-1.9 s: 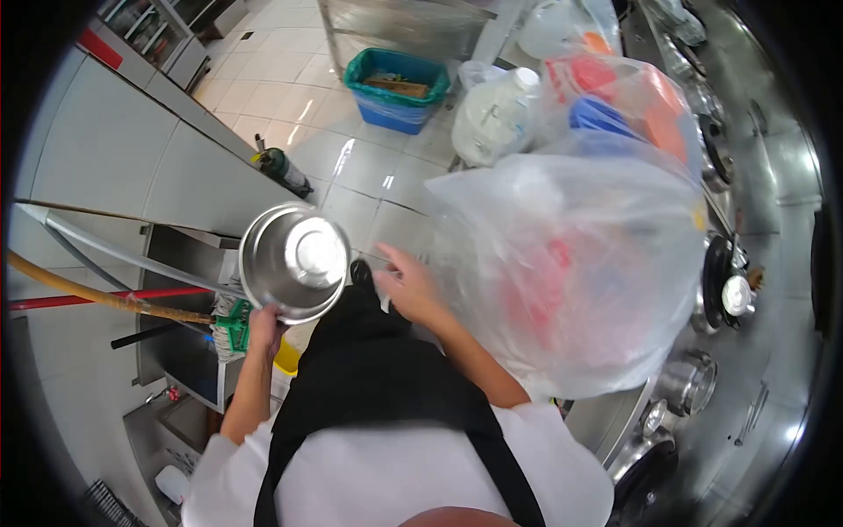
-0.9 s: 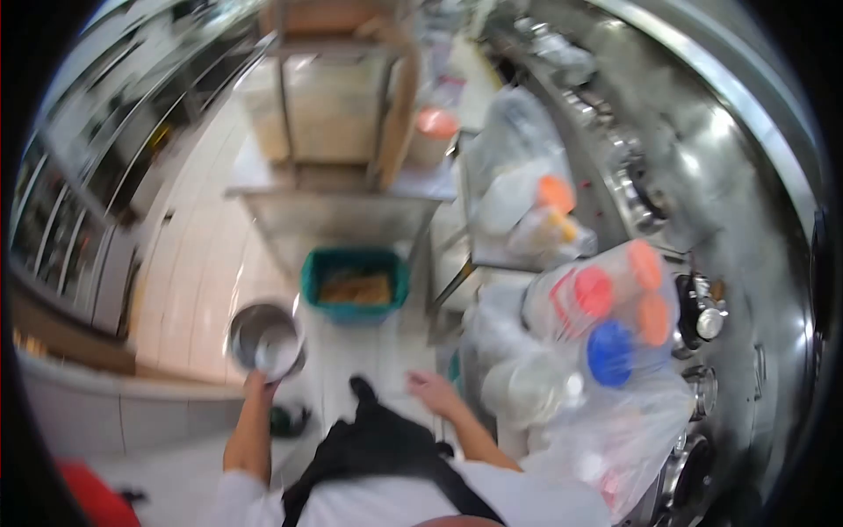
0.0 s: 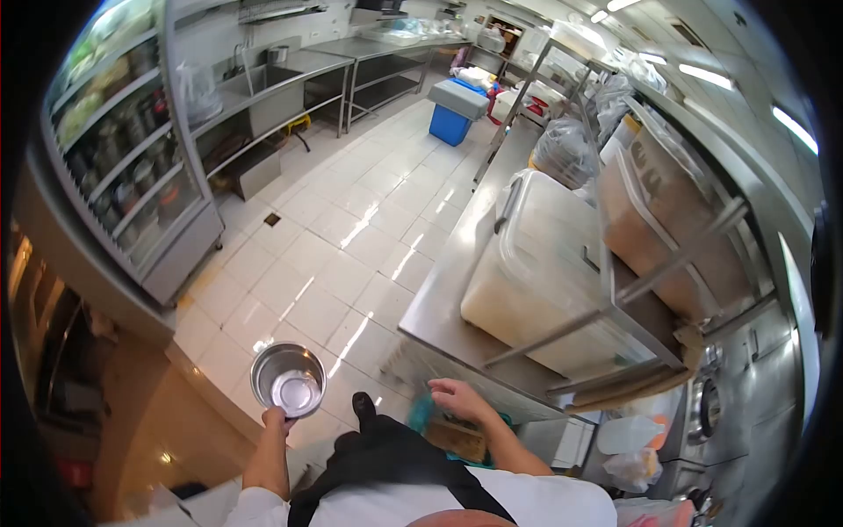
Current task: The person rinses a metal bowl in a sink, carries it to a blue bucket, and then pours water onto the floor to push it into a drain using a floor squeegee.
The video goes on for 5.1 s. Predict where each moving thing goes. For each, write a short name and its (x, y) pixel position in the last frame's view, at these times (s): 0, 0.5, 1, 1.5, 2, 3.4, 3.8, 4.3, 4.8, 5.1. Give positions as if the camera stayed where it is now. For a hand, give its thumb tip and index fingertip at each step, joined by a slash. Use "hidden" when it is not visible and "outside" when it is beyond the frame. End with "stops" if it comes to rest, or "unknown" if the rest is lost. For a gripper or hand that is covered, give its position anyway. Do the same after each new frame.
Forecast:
stainless steel pot: (288, 381) (229, 332) (237, 213) (237, 122) (257, 74) (250, 113) (259, 109) (264, 68) (260, 64) (254, 92)
left hand: (280, 404)/(282, 401) (232, 356)/(232, 351) (222, 224)/(223, 227) (227, 131)/(227, 133) (240, 86)/(237, 89) (247, 124)/(240, 131) (251, 112)/(249, 117) (261, 71)/(261, 76) (262, 67)/(264, 71) (261, 94)/(265, 98)
right hand: (434, 395)/(430, 384) (327, 237)/(326, 237) (390, 270)/(392, 275) (297, 111)/(295, 113) (272, 74)/(274, 76) (265, 108)/(260, 103) (271, 105)/(271, 110) (277, 62)/(276, 66) (265, 56)/(265, 58) (253, 82)/(253, 84)

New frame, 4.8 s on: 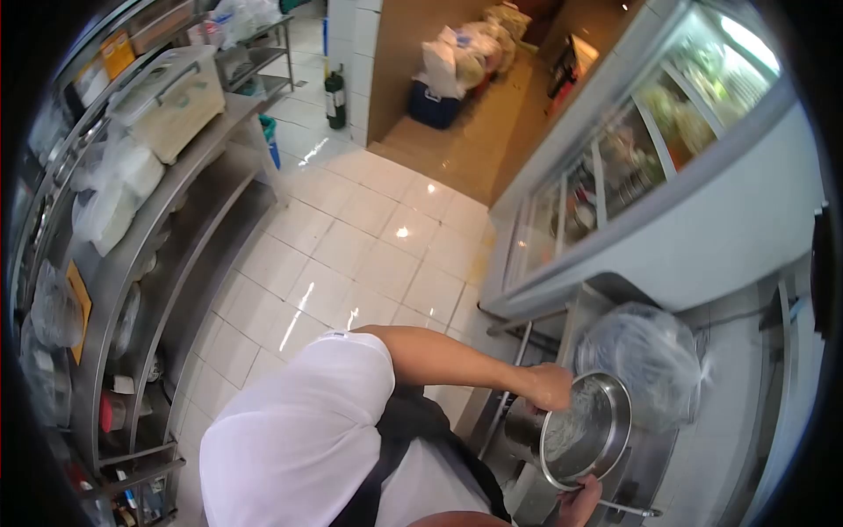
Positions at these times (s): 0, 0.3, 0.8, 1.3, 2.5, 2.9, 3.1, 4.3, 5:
stainless steel pot: (574, 428) (509, 314) (383, 160) (314, 100) (288, 86) (284, 103) (287, 106) (293, 91) (308, 44)
left hand: (556, 402)/(543, 403) (480, 293)/(467, 300) (348, 169)/(347, 172) (296, 111)/(298, 114) (278, 93)/(278, 96) (274, 104)/(273, 110) (278, 92)/(273, 100) (263, 99)/(257, 106) (269, 74)/(265, 82)
right hand: (584, 475)/(581, 473) (541, 360)/(538, 360) (416, 171)/(414, 172) (341, 97)/(338, 99) (302, 84)/(300, 85) (288, 101)/(288, 104) (288, 102)/(288, 105) (295, 88)/(297, 90) (315, 33)/(313, 37)

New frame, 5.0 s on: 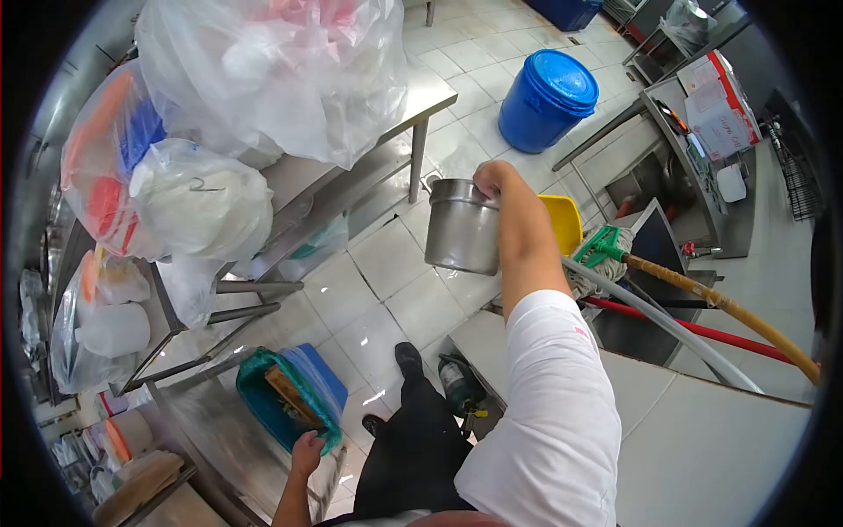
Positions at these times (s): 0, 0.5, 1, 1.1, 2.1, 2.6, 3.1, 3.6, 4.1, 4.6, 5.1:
stainless steel pot: (465, 227) (421, 283) (360, 436) (359, 444) (387, 485) outside outside outside outside outside outside
left hand: (322, 442)/(316, 434) (307, 446)/(302, 437) outside outside unknown
right hand: (500, 194)/(490, 197) (428, 284)/(430, 284) (375, 437)/(373, 431) (372, 444)/(370, 438) (402, 489)/(400, 480) outside outside outside outside outside outside

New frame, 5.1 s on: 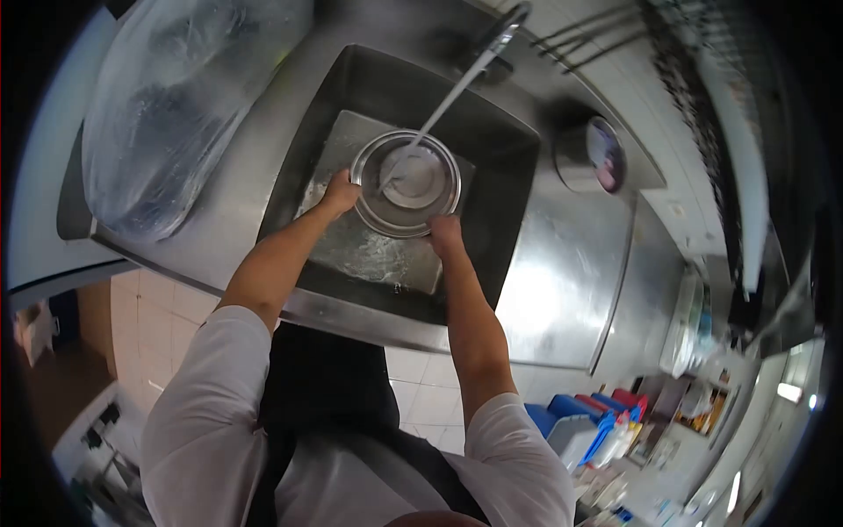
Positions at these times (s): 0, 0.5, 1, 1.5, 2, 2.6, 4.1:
stainless steel pot: (406, 183) (389, 153) (355, 192) (379, 225) (343, 324) (159, 464) (102, 497)
left hand: (359, 187)/(363, 176) (348, 198)/(333, 202) (324, 225)/(307, 213) (337, 241)/(336, 247) (268, 402)/(273, 379) (161, 494)/(171, 490) (114, 509)/(115, 506)
right hand: (421, 224)/(427, 209) (411, 188)/(426, 163) (391, 212)/(388, 206) (421, 237)/(419, 238) (466, 295)/(454, 264) (172, 440)/(170, 427) (89, 484)/(90, 481)

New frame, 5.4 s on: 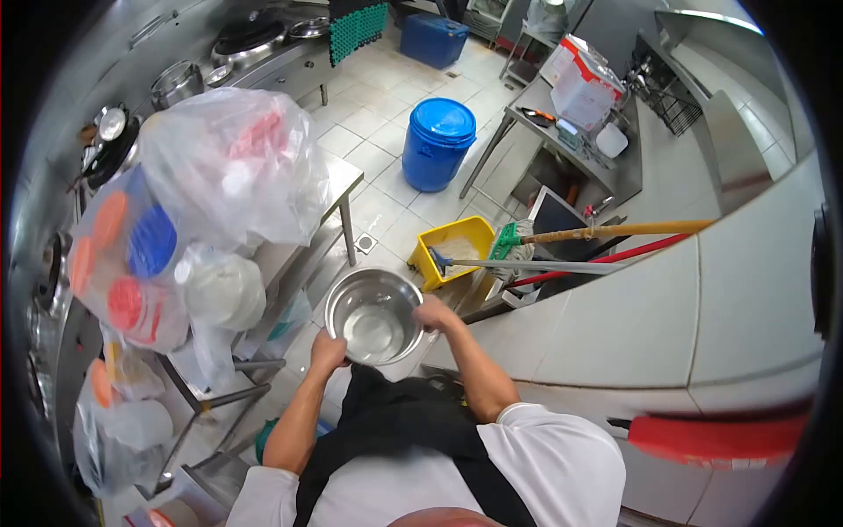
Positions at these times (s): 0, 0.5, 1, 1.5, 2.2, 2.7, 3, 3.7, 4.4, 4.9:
stainless steel pot: (375, 316) (397, 205) (425, 127) (384, 123) (322, 147) (320, 139) (323, 126) (329, 115) (369, 118) (396, 67)
left hand: (339, 344)/(342, 335) (368, 222)/(371, 222) (396, 137)/(393, 140) (366, 131)/(360, 134) (320, 154)/(315, 161) (311, 134)/(306, 144) (334, 160)/(325, 171) (328, 150)/(321, 159) (329, 156)/(324, 160) (336, 98)/(331, 103)
right hand: (416, 314)/(411, 313) (435, 208)/(429, 209) (456, 129)/(454, 131) (404, 117)/(401, 119) (349, 148)/(344, 151) (326, 144)/(325, 146) (327, 117)/(329, 119) (335, 115)/(334, 118) (371, 112)/(371, 114) (395, 73)/(392, 75)

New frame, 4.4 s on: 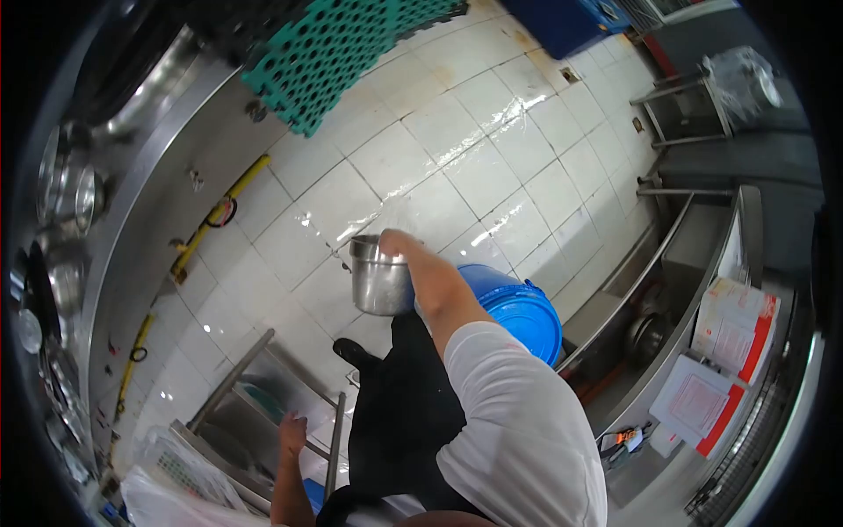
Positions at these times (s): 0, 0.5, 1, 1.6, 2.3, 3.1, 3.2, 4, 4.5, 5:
stainless steel pot: (382, 274) (468, 213) (516, 252) (616, 312) outside outside outside outside outside outside
left hand: (304, 422)/(297, 412) (298, 352)/(293, 338) (332, 261)/(330, 245) (436, 226)/(437, 212) outside/(487, 515) outside outside outside outside outside
right hand: (390, 257)/(391, 256) (455, 256)/(449, 253) (534, 285)/(537, 276) (602, 384)/(608, 370) outside outside outside outside outside outside

